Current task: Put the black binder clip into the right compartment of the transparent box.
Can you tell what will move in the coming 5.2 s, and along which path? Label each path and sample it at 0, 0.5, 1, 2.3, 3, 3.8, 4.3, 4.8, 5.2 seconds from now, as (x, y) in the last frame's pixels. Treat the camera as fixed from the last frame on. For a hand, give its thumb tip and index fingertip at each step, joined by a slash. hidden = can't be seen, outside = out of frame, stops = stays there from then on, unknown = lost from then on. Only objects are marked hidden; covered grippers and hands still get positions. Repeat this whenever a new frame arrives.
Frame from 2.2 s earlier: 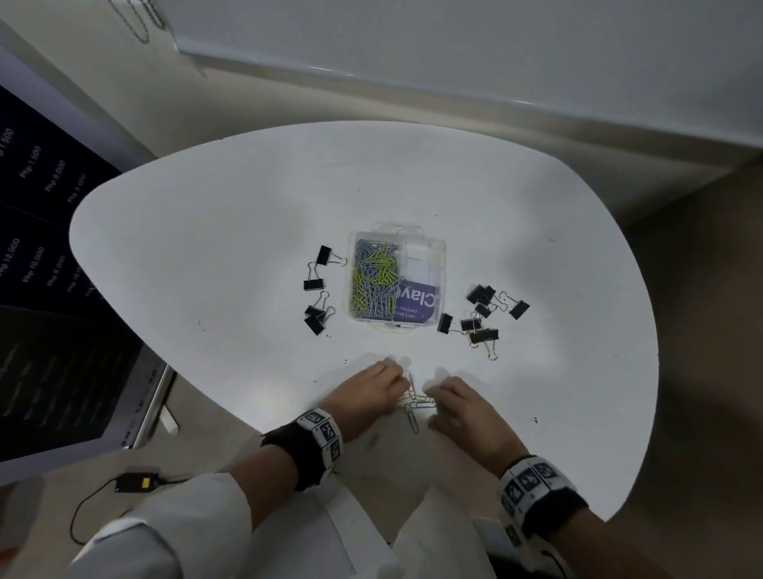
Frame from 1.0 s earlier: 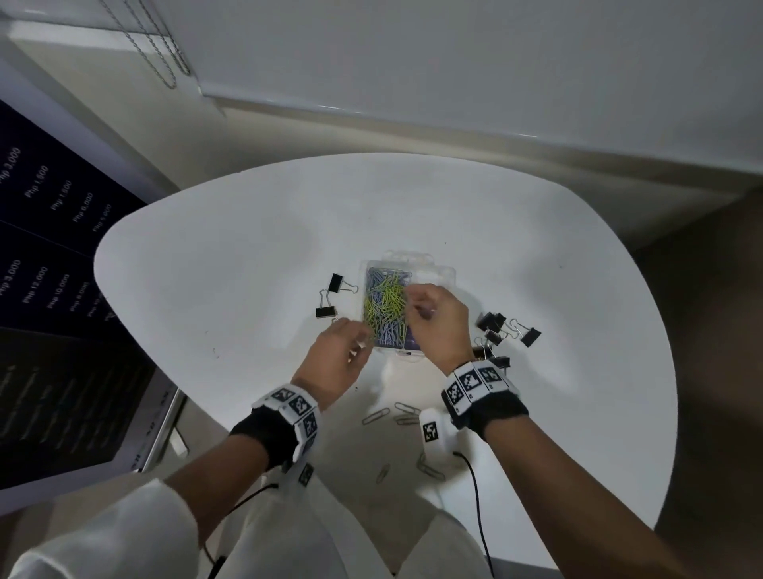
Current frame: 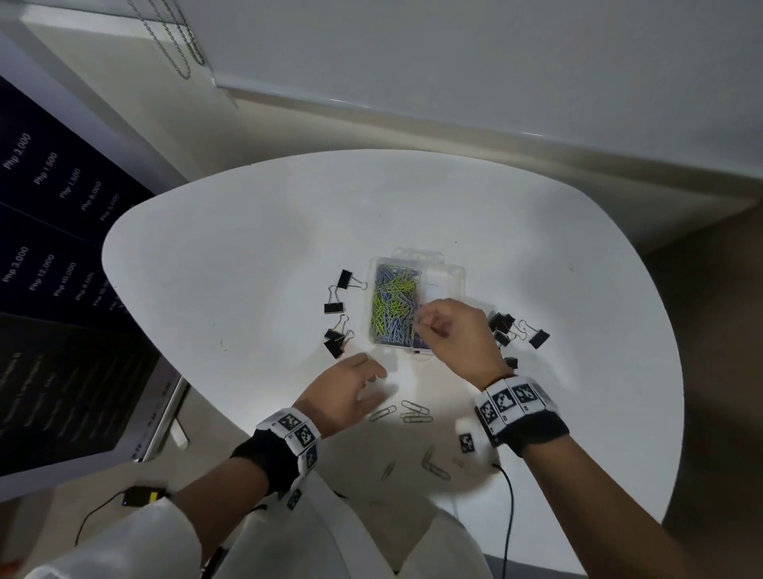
black binder clip: (346, 279) (346, 279) (346, 279) (346, 279) (346, 279) hidden hidden hidden (368, 379)
black binder clip: (334, 307) (334, 307) (334, 307) (334, 307) (334, 307) hidden hidden (363, 393) (364, 400)
black binder clip: (335, 335) (335, 335) (335, 335) (335, 335) (335, 335) (335, 335) (337, 355) (381, 394) (405, 404)
black binder clip: (334, 349) (334, 349) (334, 349) (334, 349) (334, 349) (334, 349) (334, 364) (379, 406) (403, 423)
bunch of paper clips: (412, 413) (422, 419) (416, 398) (392, 317) (392, 314) hidden hidden hidden hidden
left hand: (389, 393)/(386, 376) (404, 460)/(409, 406) (396, 424)/(401, 377) (377, 325)/(380, 324) (386, 407)/(383, 399) (340, 284)/(357, 254) (358, 367)/(350, 321) (363, 403)/(380, 362) (363, 411)/(367, 358)
right hand: (420, 327)/(415, 317) (431, 461)/(437, 425) (462, 472)/(463, 435) (402, 315)/(405, 312) (431, 373)/(429, 345) (445, 362)/(443, 340) (481, 338)/(479, 325) (440, 335)/(435, 340) (426, 317)/(424, 320)

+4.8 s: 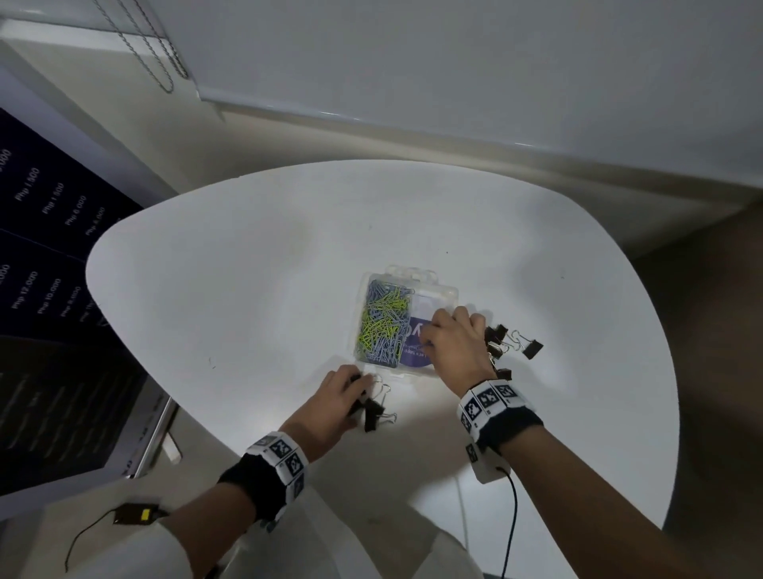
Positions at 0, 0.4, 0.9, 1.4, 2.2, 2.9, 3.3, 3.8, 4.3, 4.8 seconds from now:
black binder clip: hidden (360, 394) (365, 404) (382, 399) (374, 401) (430, 332) stops
black binder clip: (355, 407) (356, 414) (376, 426) (376, 426) (376, 426) (376, 426) (382, 430) (434, 334) (433, 303) (433, 303)
black binder clip: (374, 407) (398, 417) (398, 417) (398, 417) (398, 417) (398, 417) (398, 417) (398, 417) (394, 416) (388, 416)
black binder clip: (371, 421) (395, 440) stops
black binder clip: (456, 363) (456, 363) (456, 363) (425, 397) (435, 406) stops
black binder clip: (504, 374) (504, 374) (490, 377) (450, 443) (440, 463) stops
black binder clip: hidden hidden (479, 366) (473, 385) (458, 431) stops
black binder clip: (532, 349) (532, 349) hidden hidden hidden hidden (485, 404) (438, 345) (428, 352) hidden
black binder clip: hidden hidden hidden (447, 397) (451, 392) (453, 312) stops
black binder clip: (498, 334) (498, 334) (498, 333) hidden hidden (457, 396) (457, 396) (457, 396) (455, 406) (433, 353)
small black binder clip: (494, 350) (494, 350) (494, 350) (494, 350) (494, 350) (494, 350) (494, 350) (494, 350) (484, 376) (474, 401)
left hand: (355, 419)/(371, 376) (354, 427)/(358, 373) (355, 423)/(363, 397) (370, 420)/(372, 409) (361, 401)/(365, 399) (412, 362)/(416, 361) (378, 438)/(385, 422) (431, 347)/(431, 325) (399, 446)/(409, 426) (390, 422)/(402, 413)
right hand: (432, 348)/(427, 353) (416, 331)/(415, 334) (485, 334)/(497, 312) (445, 405)/(445, 396) (447, 394)/(439, 389) (486, 382)/(482, 364) (479, 411)/(480, 403) (443, 354)/(445, 341) (452, 423)/(447, 399) (436, 369)/(439, 345)

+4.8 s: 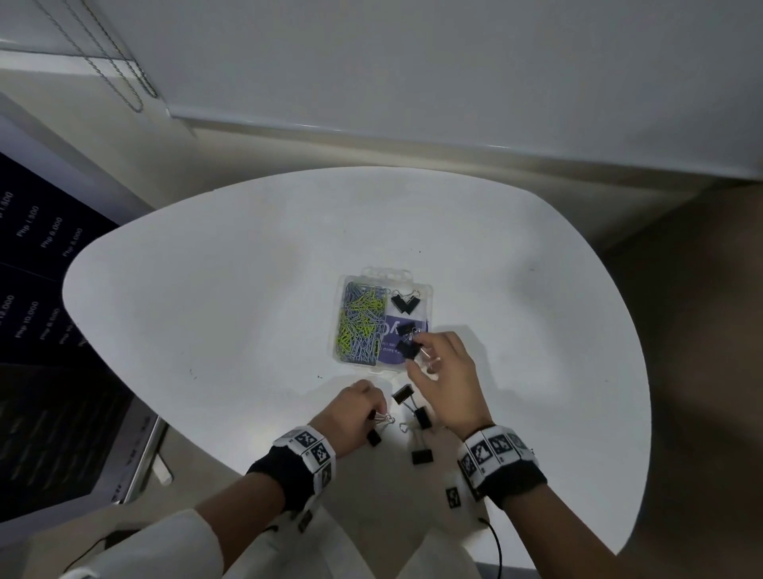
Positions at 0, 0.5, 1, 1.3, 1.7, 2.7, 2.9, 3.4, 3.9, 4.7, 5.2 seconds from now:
black binder clip: (373, 415) (394, 342) (394, 340) hidden hidden hidden hidden hidden hidden hidden hidden
black binder clip: (373, 437) (373, 437) (390, 375) (399, 338) hidden hidden hidden hidden hidden hidden hidden
black binder clip: (403, 394) (403, 394) (403, 394) (403, 394) (416, 393) (396, 319) (395, 321) (394, 324) hidden hidden hidden
black binder clip: (422, 455) (422, 455) (422, 455) (422, 455) (422, 455) (422, 455) (422, 455) (411, 394) (401, 335) hidden hidden
black binder clip: (422, 418) (422, 418) (422, 418) (422, 418) (422, 418) (422, 418) (415, 400) (448, 398) (415, 316) hidden hidden
black binder clip: (409, 347) (412, 332) (412, 332) hidden hidden hidden hidden hidden hidden hidden hidden
small black binder clip: (445, 418) (445, 419) (442, 403) (441, 359) hidden hidden hidden hidden hidden hidden hidden
left hand: (372, 419)/(383, 409) (399, 361)/(395, 351) (360, 444)/(374, 436) (401, 360)/(402, 350) (396, 402)/(407, 393) (400, 328)/(403, 310) (405, 348)/(403, 346) (401, 449)/(403, 450) (395, 352)/(399, 348) (371, 357)/(379, 323) (377, 358)/(377, 322)
right hand: (412, 362)/(414, 340) (445, 427)/(441, 406) (436, 410)/(451, 409) (436, 366)/(439, 358) (436, 369)/(434, 361) (418, 345)/(413, 326) (419, 392)/(413, 381) (431, 405)/(447, 399) (422, 330)/(422, 312) (424, 364)/(416, 356) (405, 358)/(400, 323)

